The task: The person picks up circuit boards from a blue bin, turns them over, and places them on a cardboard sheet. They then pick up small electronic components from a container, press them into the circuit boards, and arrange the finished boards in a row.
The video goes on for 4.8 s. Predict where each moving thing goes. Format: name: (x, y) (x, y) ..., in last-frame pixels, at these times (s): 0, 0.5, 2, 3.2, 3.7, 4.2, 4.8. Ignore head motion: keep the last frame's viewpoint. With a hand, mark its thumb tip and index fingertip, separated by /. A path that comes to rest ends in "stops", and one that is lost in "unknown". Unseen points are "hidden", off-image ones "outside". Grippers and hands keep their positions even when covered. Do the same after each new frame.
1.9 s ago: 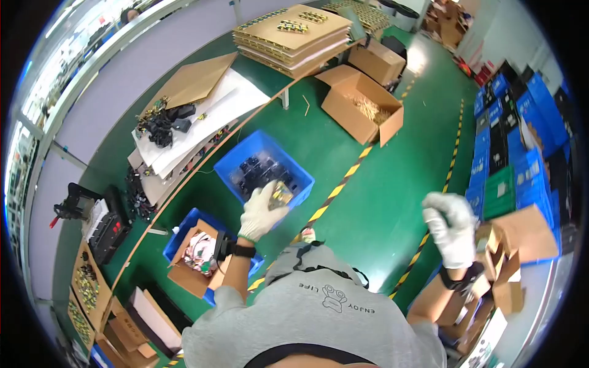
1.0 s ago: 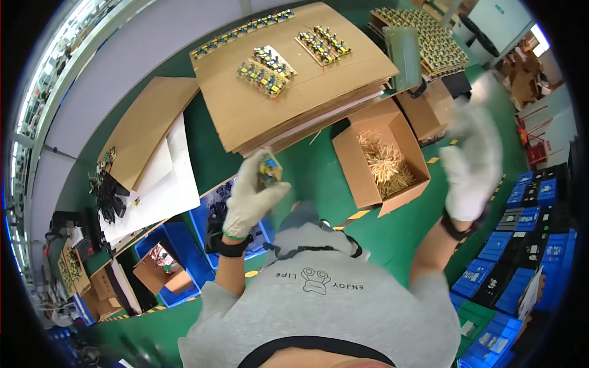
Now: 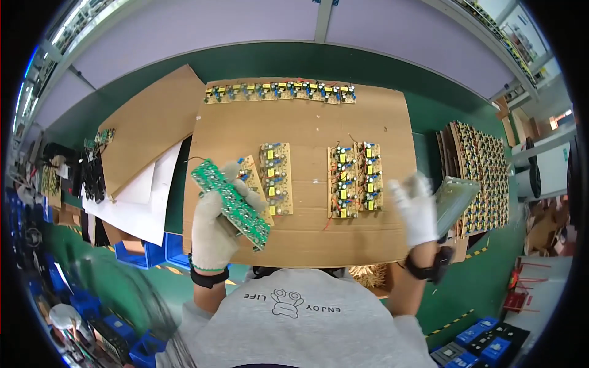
circuit board panel (snapped down to one board): (230, 202) (298, 209) (293, 206) stops
circuit board panel (snapped down to one board): (370, 177) (372, 171) (429, 193) (423, 192) (423, 191) (419, 190) (432, 193)
left hand: (214, 192)/(232, 169) (295, 199)/(300, 181) (284, 189)/(292, 176) stops
right hand: (391, 185)/(408, 176) (368, 200)/(393, 185) (443, 209)/(419, 184) (440, 208)/(408, 185) (444, 205)/(398, 188) (443, 204)/(395, 185) (451, 222)/(411, 185)

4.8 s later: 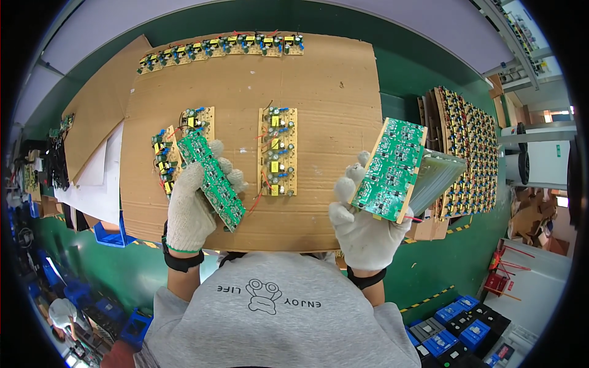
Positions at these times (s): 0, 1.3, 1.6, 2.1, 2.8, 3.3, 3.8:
circuit board panel (snapped down to one board): (211, 180) (212, 180) (212, 180) (212, 180) (209, 179) (207, 192) (315, 171)
circuit board panel (snapped down to one board): (390, 169) (405, 203) (407, 208) (406, 209) (395, 173) (326, 159) (329, 170)
right hand: (417, 213)/(365, 155) (381, 237)/(394, 172) (373, 241)/(396, 172) (371, 239)/(395, 171) (367, 198)/(384, 164) (341, 184)/(351, 158) (331, 129)/(314, 146)

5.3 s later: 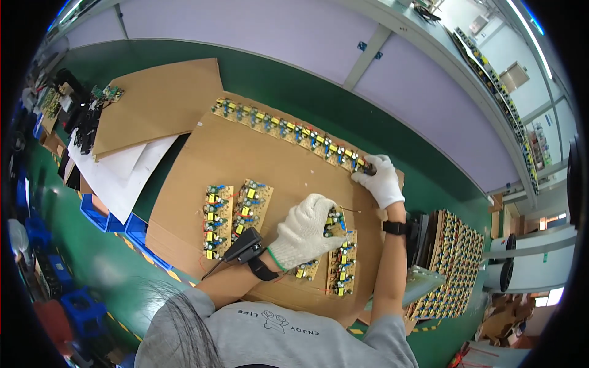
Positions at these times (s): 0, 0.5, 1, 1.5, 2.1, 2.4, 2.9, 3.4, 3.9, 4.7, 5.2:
circuit board panel (snapped down to one board): (334, 223) (326, 212) (351, 205) (328, 213) (318, 204) (319, 205) (325, 209) (315, 217) (317, 210) (332, 206) (396, 180)
small single circuit board: hidden hidden hidden (369, 202) (376, 186) (376, 169) stops
small single circuit board: hidden hidden hidden hidden hidden hidden hidden (360, 195) (389, 190) (386, 179) (386, 179)
left hand: (344, 238)/(331, 207) (352, 223)/(332, 185) (353, 232)/(338, 177) (343, 219)/(335, 196) (329, 213)/(316, 185) (331, 215)/(316, 185) (321, 213)/(306, 168) (328, 220)/(302, 164) (331, 215)/(305, 161) (348, 244)/(318, 170) (346, 234)/(312, 166)
right hand: (355, 176)/(367, 159) (371, 164)/(371, 161) (372, 176)/(366, 170) (372, 181)/(362, 188) (365, 197)/(382, 179) (363, 177)/(379, 160) (330, 182)/(329, 189) (373, 178)/(357, 183) (380, 196)/(397, 181) (341, 205)/(344, 193) (401, 174)/(403, 175)

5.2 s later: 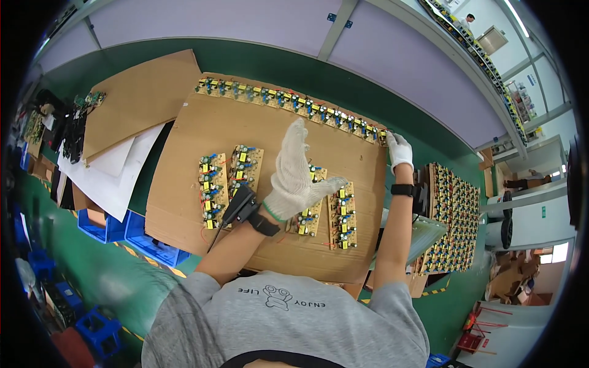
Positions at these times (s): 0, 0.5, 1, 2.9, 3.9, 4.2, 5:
circuit board panel (snapped down to one board): (342, 215) (342, 215) (338, 216) (410, 271) (395, 292) (395, 291) (387, 275)
left hand: (343, 184)/(300, 121) (342, 183)/(303, 122) (322, 158)/(288, 115) (350, 209)/(347, 166) (364, 292)/(380, 272) (363, 285)/(381, 265) (355, 267)/(380, 246)
right hand: (387, 131)/(388, 133) (385, 141)/(387, 141) (331, 205)/(351, 205) (427, 269)/(416, 265) (408, 285)/(403, 269) (414, 292)/(408, 271) (399, 304)/(417, 281)

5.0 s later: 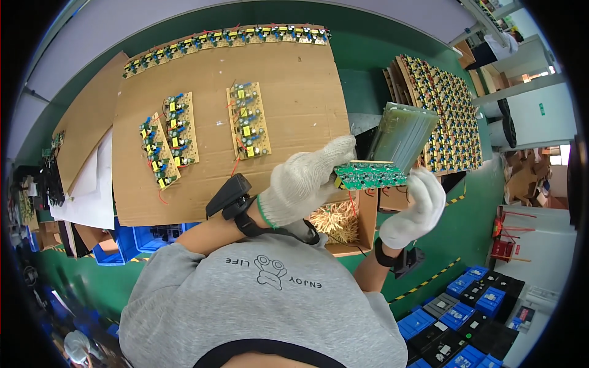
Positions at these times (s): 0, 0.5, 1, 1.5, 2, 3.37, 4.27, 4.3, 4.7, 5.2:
circuit board panel (snapped down to one board): (370, 175) (360, 172) (411, 152) (420, 146) (412, 153) (157, 126) (142, 145) (143, 144) (144, 144) (130, 135)
small single circuit board: hidden hidden hidden hidden hidden hidden (154, 86) (153, 87) (140, 82) (122, 88)
left hand: (332, 177)/(349, 141) (337, 177)/(349, 138) (326, 168)/(317, 122) (322, 161)/(314, 120) (323, 165)/(317, 126) (154, 159)/(130, 124) (151, 159)/(133, 136) (151, 159)/(134, 135) (151, 159)/(134, 135) (135, 149)/(114, 128)
right hand: (398, 209)/(415, 175) (372, 175)/(376, 162) (401, 152)/(406, 158) (414, 147)/(418, 153) (405, 153)/(408, 157) (156, 81)/(170, 105) (160, 87)/(158, 60) (159, 93)/(157, 65) (138, 96)/(146, 72) (119, 127)/(135, 124)

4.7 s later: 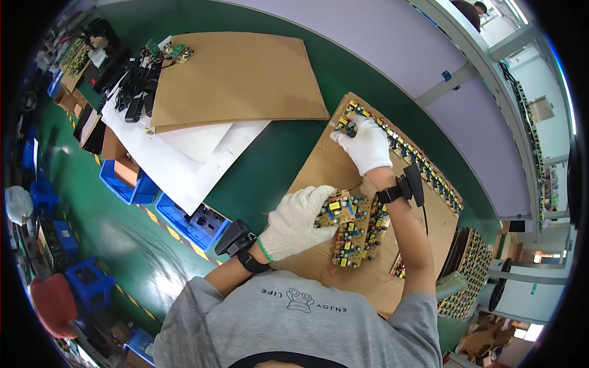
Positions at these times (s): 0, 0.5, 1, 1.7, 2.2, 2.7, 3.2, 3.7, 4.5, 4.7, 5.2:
circuit board panel (snapped down to one board): (337, 209) (331, 189) (323, 194) (317, 190) (342, 201) (335, 195) (333, 197) (337, 189) (388, 165) (383, 157) (379, 154)
small single circuit board: hidden hidden (365, 160) (360, 138) stops
small single circuit board: hidden hidden hidden hidden hidden (368, 177) (378, 165) (367, 145) stops
left hand: (332, 225)/(332, 191) (322, 202)/(325, 169) (337, 207)/(326, 173) (340, 207)/(322, 165) (349, 216)/(345, 151) (344, 205)/(338, 180) (335, 207)/(334, 179) (341, 199)/(340, 153) (349, 175)/(342, 150) stops
right hand: (334, 137)/(351, 120) (329, 173)/(329, 173) (360, 151)/(375, 147) (352, 140)/(368, 131) (342, 171)/(340, 180) (371, 157)/(360, 168) (365, 177)/(380, 154) (365, 161)/(378, 143) (374, 177)/(395, 154) (371, 166)/(392, 147) (392, 183)/(413, 176)

